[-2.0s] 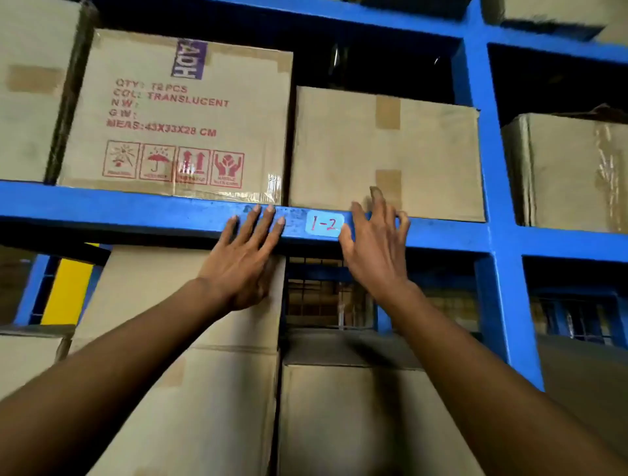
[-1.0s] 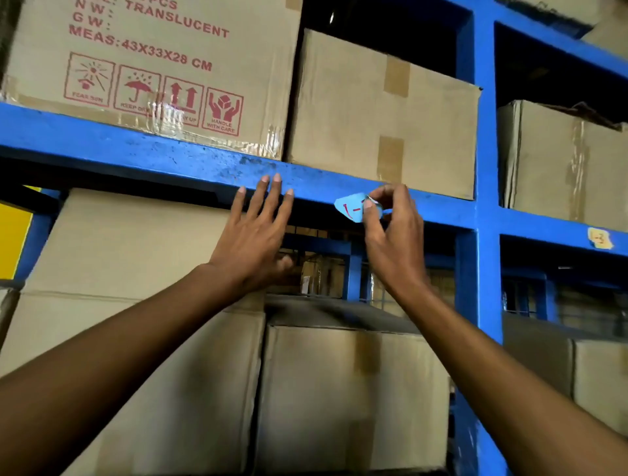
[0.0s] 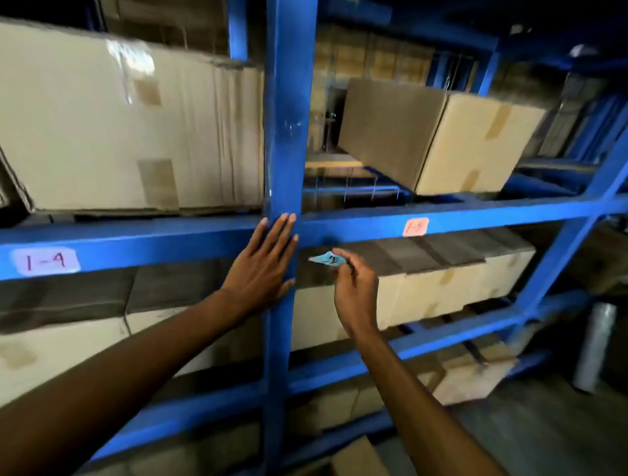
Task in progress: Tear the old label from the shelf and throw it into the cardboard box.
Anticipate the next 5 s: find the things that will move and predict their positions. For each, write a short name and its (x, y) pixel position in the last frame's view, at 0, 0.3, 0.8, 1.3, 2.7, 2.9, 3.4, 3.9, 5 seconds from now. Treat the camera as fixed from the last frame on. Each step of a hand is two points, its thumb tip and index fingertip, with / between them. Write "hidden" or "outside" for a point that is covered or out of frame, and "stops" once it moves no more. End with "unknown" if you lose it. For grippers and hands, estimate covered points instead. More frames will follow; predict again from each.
light blue 1-2 label: (328, 259) (313, 367) outside hidden hidden hidden hidden hidden hidden
purple 1-4 label: (45, 260) (45, 260) (45, 260) (45, 260) (45, 260) (45, 260) (41, 260) (151, 263) (328, 475)
left hand: (297, 273)/(296, 227) (288, 350)/(293, 306) unknown
right hand: (341, 266)/(330, 251) (326, 369)/(321, 359) (332, 473)/(331, 473) (340, 470)/(340, 470) (77, 259)/(110, 229) (68, 270)/(100, 238) (59, 266)/(69, 261) (176, 269)/(162, 270) outside

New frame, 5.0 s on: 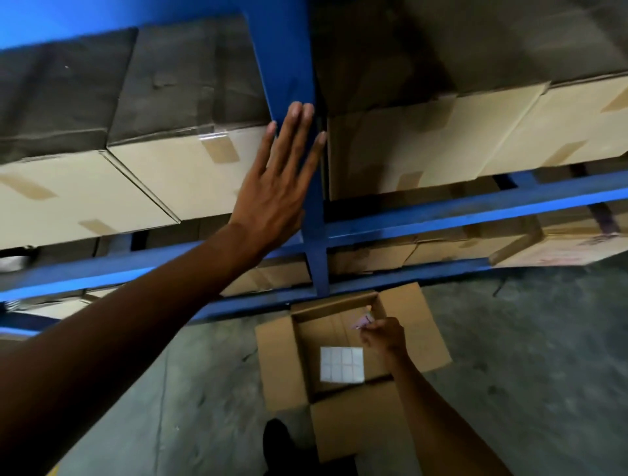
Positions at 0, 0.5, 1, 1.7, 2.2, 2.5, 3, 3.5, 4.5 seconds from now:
purple 1-4 label: (363, 322) (310, 331) stops
right hand: (364, 329)/(362, 331) (376, 321)/(377, 324) (500, 38)/(510, 12) unknown

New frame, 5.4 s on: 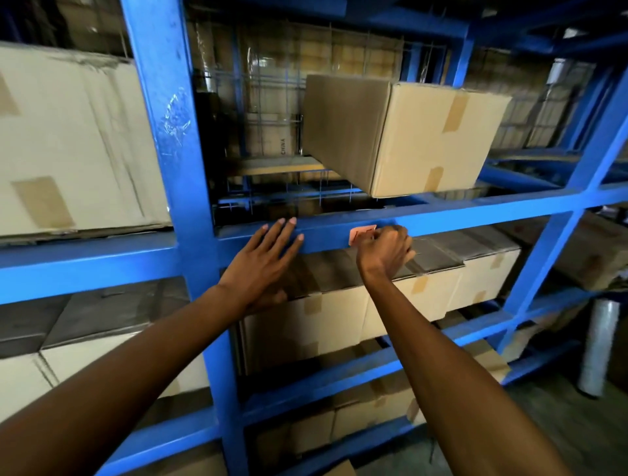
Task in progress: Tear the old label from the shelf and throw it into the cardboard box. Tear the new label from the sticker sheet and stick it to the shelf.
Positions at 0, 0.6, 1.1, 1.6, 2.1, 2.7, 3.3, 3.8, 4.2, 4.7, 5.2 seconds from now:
pink 1-5 label: (362, 236) (287, 335) outside outside outside outside outside outside outside hidden hidden
left hand: (290, 289)/(302, 228) (232, 383)/(247, 324) (224, 395)/(233, 337) (240, 402)/(248, 350) outside unknown
right hand: (370, 231)/(378, 234) (299, 339)/(295, 340) outside (300, 474)/outside outside unknown

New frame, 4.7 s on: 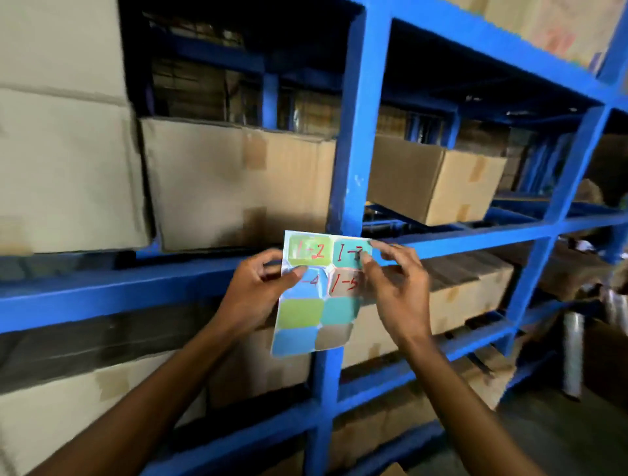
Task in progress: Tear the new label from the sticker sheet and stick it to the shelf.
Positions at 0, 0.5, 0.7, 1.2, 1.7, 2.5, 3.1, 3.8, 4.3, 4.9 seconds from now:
multicolored sticker sheet: (321, 294) (235, 220) (234, 200) (245, 187) (153, 87) (100, 59) (88, 52) (79, 51) (126, 77) (183, 140)
lime green 1-2 label: (310, 249) (223, 164) (217, 141) (222, 127) outside outside stops
blue 1-4 label: (305, 283) (221, 205) (218, 183) (225, 169) (141, 61) (113, 34) (104, 35) (93, 28) (118, 51) (153, 116)
teal 1-3 label: (351, 253) (264, 160) (256, 138) (265, 128) (176, 17) (139, 16) (127, 15) (122, 19) (158, 23) (190, 65)
left hand: (303, 272)/(306, 262) (220, 187)/(218, 162) (219, 162)/(215, 134) (226, 149)/(213, 96) (130, 28)/outside outside outside outside (109, 13)/outside (129, 85)/(131, 11)
right hand: (365, 257)/(367, 247) (249, 165)/(250, 145) (240, 147)/(238, 130) (241, 131)/(239, 124) outside outside outside outside outside (165, 113)/(170, 103)

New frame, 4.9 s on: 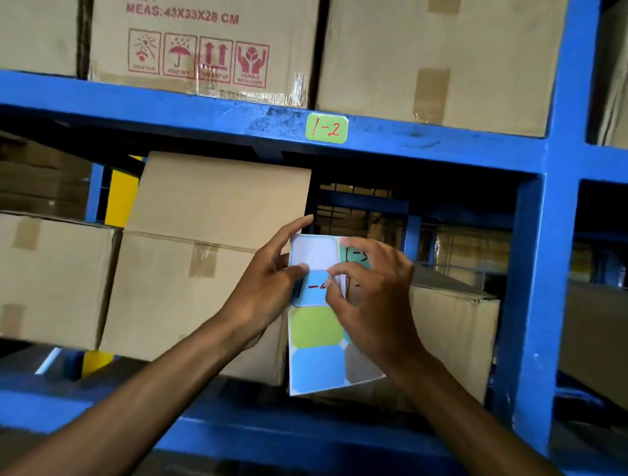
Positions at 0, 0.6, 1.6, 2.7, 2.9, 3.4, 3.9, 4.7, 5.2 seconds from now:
multicolored sticker sheet: (336, 310) outside outside outside outside outside outside outside outside
blue 1-4 label: (316, 288) (284, 435) (284, 453) (283, 458) (284, 458) stops
teal 1-3 label: (357, 255) (292, 459) outside outside outside outside outside outside outside
left hand: (304, 265)/(320, 216) (214, 466)/(253, 425) outside/(267, 441) outside/(265, 448) outside/(266, 448) outside/(264, 451) outside/(263, 451) outside/(268, 441) outside/(258, 457)
right hand: (326, 286)/(331, 276) (304, 432)/(299, 420) (298, 457)/(297, 446) (296, 458)/(298, 452) (297, 458)/(301, 445) (300, 456)/(308, 447) (303, 455)/(315, 445) (310, 452)/(325, 442) (299, 466)/(320, 453)

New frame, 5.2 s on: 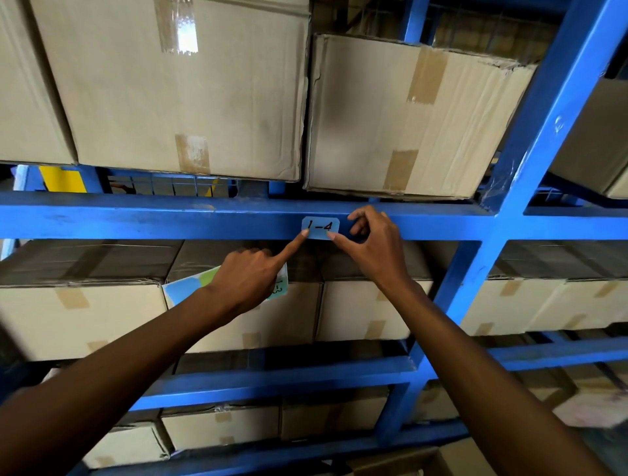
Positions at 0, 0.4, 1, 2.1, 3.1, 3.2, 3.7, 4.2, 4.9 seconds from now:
multicolored sticker sheet: (273, 285) (312, 291) (534, 286) outside outside outside outside outside outside
teal 1-3 label: (280, 286) (322, 299) (566, 241) outside outside outside outside outside outside
left hand: (282, 276)/(299, 227) (303, 275)/(317, 225) (505, 242)/(509, 205) outside outside outside outside outside outside
right hand: (331, 233)/(348, 223) (365, 232)/(364, 224) (586, 242)/(586, 227) outside outside outside outside outside outside

